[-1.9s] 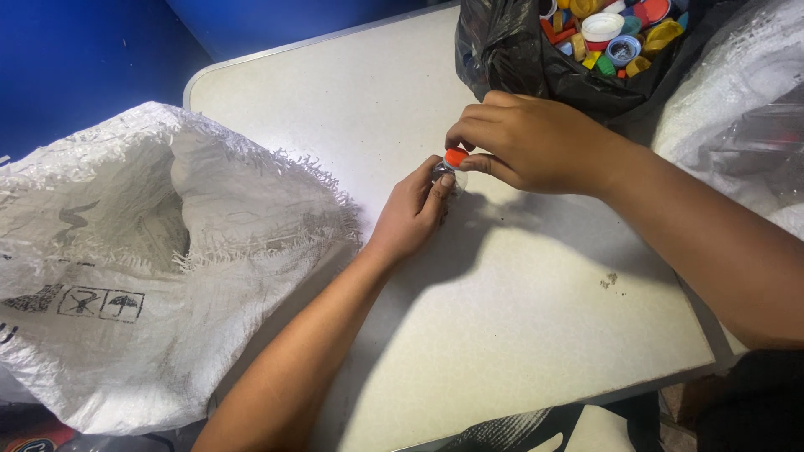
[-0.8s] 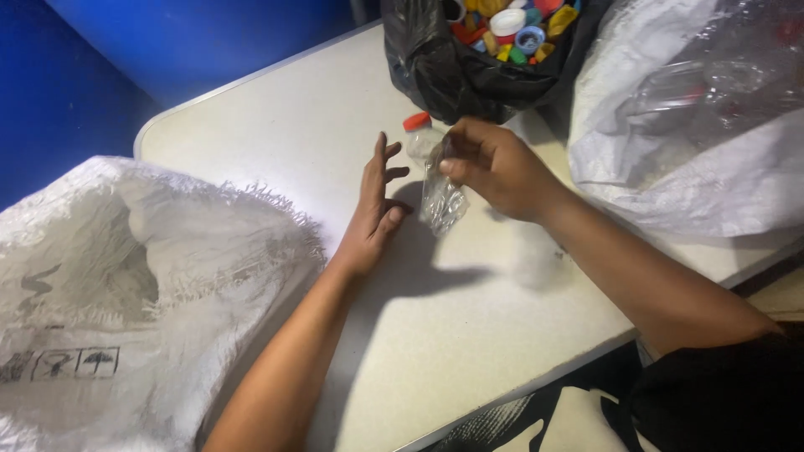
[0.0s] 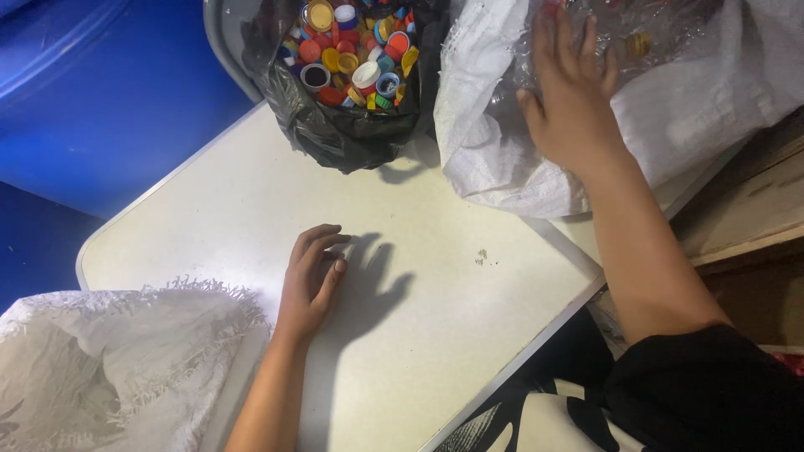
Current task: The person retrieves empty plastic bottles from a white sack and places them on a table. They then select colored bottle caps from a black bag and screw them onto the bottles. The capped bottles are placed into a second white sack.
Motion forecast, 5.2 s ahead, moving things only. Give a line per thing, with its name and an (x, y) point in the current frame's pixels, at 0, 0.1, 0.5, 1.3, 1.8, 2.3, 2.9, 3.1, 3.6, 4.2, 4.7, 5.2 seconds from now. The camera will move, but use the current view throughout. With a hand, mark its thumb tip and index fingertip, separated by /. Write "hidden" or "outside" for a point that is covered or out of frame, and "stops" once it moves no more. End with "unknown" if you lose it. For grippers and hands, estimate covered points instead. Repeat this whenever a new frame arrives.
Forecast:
red bottle cap: (550, 9) (572, 5) hidden hidden hidden hidden hidden hidden hidden hidden hidden hidden
clear plastic bottle with orange neck ring: hidden hidden hidden hidden hidden hidden outside (99, 446) (275, 284) (327, 259) (333, 239) (337, 244)
frayed white woven sack with printed symbols: (119, 370) (119, 370) (119, 370) outside (154, 404) (166, 423) (103, 446) (94, 434) outside stops
left hand: (344, 257)/(348, 237) (344, 255)/(349, 238) (347, 261)/(351, 246) (98, 449)/outside (159, 451)/outside (140, 416)/(132, 404) outside outside (282, 308)/(241, 284) (334, 303)/(305, 277) (347, 296)/(315, 258) (350, 290)/(344, 292)
right hand: (527, 93)/(550, 14) (524, 99)/(528, 38) (537, 73)/(552, 29) (198, 416)/(185, 417) (221, 427)/(194, 429) (230, 434)/(204, 432) (207, 422)/(191, 410) (204, 410)/(192, 388) (304, 289)/(280, 296) (333, 235)/(316, 257) (334, 223)/(330, 227) (329, 221)/(329, 226)

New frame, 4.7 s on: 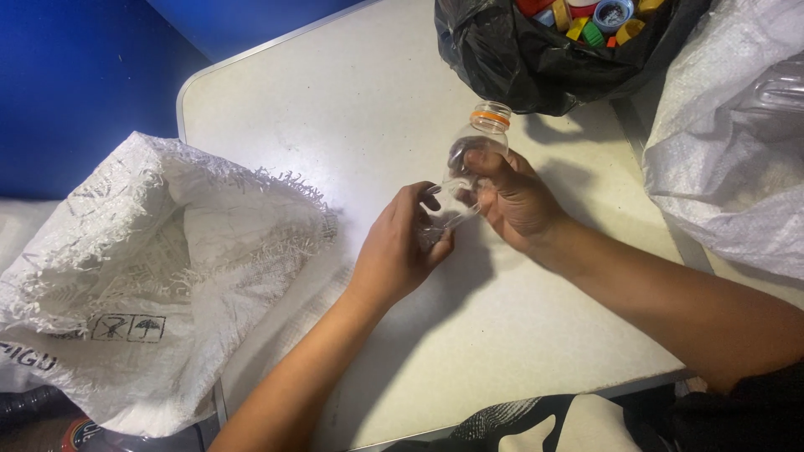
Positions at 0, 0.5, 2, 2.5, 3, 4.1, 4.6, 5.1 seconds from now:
clear plastic bottle with orange neck ring: (465, 173) (467, 180) (399, 224) (404, 219) (406, 228) (409, 243) (417, 244) (419, 246)
left hand: (451, 240)/(438, 186) (461, 237)/(447, 234) (391, 198)/(423, 175) (397, 204)/(419, 171) (406, 213)/(430, 184) (419, 238)/(442, 217) (422, 238)/(447, 211) (424, 244)/(450, 212)

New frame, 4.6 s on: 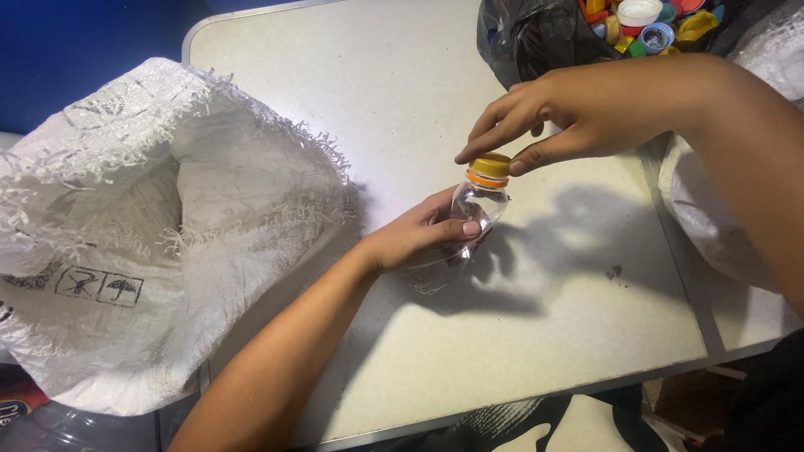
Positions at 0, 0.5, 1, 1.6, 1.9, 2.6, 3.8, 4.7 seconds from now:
clear plastic bottle with orange neck ring: (460, 231) (461, 234) (458, 231) (460, 235) (458, 237) (460, 239) (449, 229) (473, 190)
yellow bottle cap: (490, 164) (489, 167) (485, 164) (487, 171) (488, 174) (496, 174) (493, 181) (470, 119)
left hand: (474, 225)/(489, 203) (475, 231)/(491, 204) (472, 226)/(488, 203) (475, 231)/(491, 208) (475, 230)/(489, 202) (474, 235)/(489, 206) (479, 244)/(492, 201) (459, 187)/(474, 143)
right hand: (509, 173)/(462, 152) (492, 178)/(476, 157) (492, 163)/(480, 139) (480, 187)/(484, 165) (470, 176)/(502, 169) (506, 191)/(466, 164) (476, 189)/(522, 179) (487, 247)/(475, 219)

